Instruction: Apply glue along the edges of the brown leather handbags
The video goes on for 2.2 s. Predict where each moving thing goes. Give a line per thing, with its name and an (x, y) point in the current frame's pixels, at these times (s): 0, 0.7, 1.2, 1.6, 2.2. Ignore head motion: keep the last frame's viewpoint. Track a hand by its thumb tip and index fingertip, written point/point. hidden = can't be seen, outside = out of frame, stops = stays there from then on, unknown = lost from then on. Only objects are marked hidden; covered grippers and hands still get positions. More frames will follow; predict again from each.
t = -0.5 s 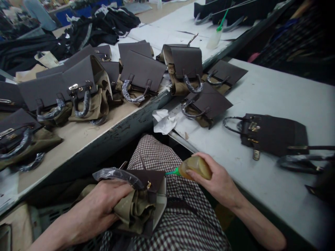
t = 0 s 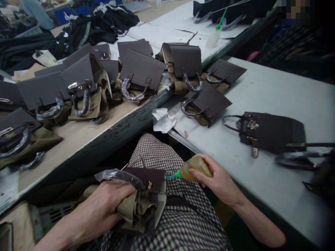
glue squeeze bottle with green nozzle: (194, 169) (197, 180) (198, 182) (197, 186) (202, 204)
brown leather handbag with olive lining: (141, 197) (140, 194) (139, 203) (136, 204) (138, 201)
left hand: (122, 206)/(135, 208) (125, 200)/(134, 204) (122, 221)/(135, 220) (121, 229)/(138, 222) (121, 220)/(132, 223)
right hand: (191, 168)/(193, 160) (191, 177)/(193, 168) (192, 177)/(194, 173) (191, 181)/(193, 178) (197, 196)/(193, 192)

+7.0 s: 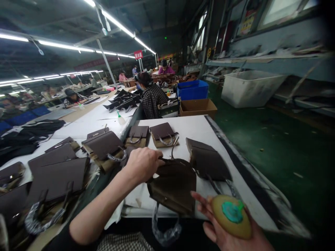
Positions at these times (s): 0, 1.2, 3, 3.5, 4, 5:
glue squeeze bottle with green nozzle: (231, 215) hidden hidden hidden outside outside
brown leather handbag with olive lining: (173, 185) hidden outside outside hidden hidden

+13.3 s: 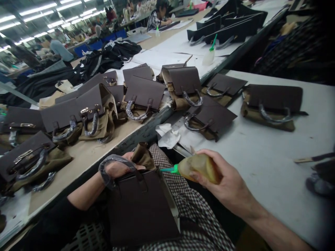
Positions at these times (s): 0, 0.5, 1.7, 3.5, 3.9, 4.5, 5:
glue squeeze bottle with green nozzle: (198, 169) (200, 175) (205, 194) (203, 197) (208, 192) (206, 206) (206, 202)
brown leather handbag with olive lining: (141, 202) (142, 205) (142, 209) (144, 209) (149, 228) (147, 243) (143, 222)
left hand: (146, 170)/(143, 167) (146, 170)/(143, 168) (146, 174)/(146, 171) (147, 192)/(151, 181) (141, 234)/(143, 225) (134, 249)/(142, 242) (131, 223)/(132, 218)
right hand: (192, 172)/(196, 155) (194, 177)/(195, 163) (197, 199)/(196, 178) (196, 199)/(196, 183) (201, 188)/(201, 179) (199, 200)/(199, 192) (200, 197)/(200, 186)

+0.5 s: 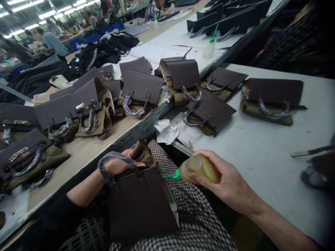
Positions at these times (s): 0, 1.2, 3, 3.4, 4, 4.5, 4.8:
glue squeeze bottle with green nozzle: (198, 169) (203, 188) (201, 191) (206, 186) (203, 199) (204, 195) (220, 175)
brown leather handbag with olive lining: (140, 199) (140, 203) (142, 204) (147, 222) (145, 236) (141, 217) (136, 185)
left hand: (145, 166)/(141, 164) (144, 170)/(144, 166) (145, 187)/(149, 176) (139, 228)/(141, 219) (132, 242)/(140, 236) (129, 217)/(130, 213) (116, 190)/(117, 184)
right hand: (192, 172)/(193, 158) (195, 193)/(195, 173) (194, 193)/(194, 177) (199, 182)/(199, 173) (197, 194)/(197, 186) (198, 191)/(198, 181) (218, 171)/(217, 168)

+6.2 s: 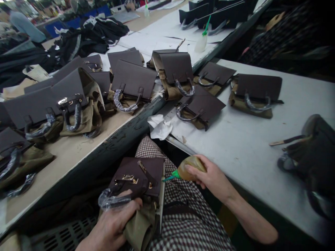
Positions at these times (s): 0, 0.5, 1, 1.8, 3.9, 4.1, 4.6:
glue squeeze bottle with green nozzle: (191, 169) (192, 175) (198, 199) (202, 196) outside outside (277, 230)
brown leather handbag with olive lining: (140, 194) (140, 192) (142, 189) (143, 189) (215, 146) (206, 146) (171, 145)
left hand: (131, 218)/(140, 213) (132, 216)/(141, 210) (133, 210)/(140, 207) (135, 210)/(141, 209) (203, 157)/(197, 142) (197, 153)/(186, 137) (155, 143)/(156, 132)
right hand: (187, 164)/(189, 160) (188, 169)/(188, 169) (194, 192)/(190, 189) (198, 190)/(196, 180) outside outside (294, 217)/(245, 199)

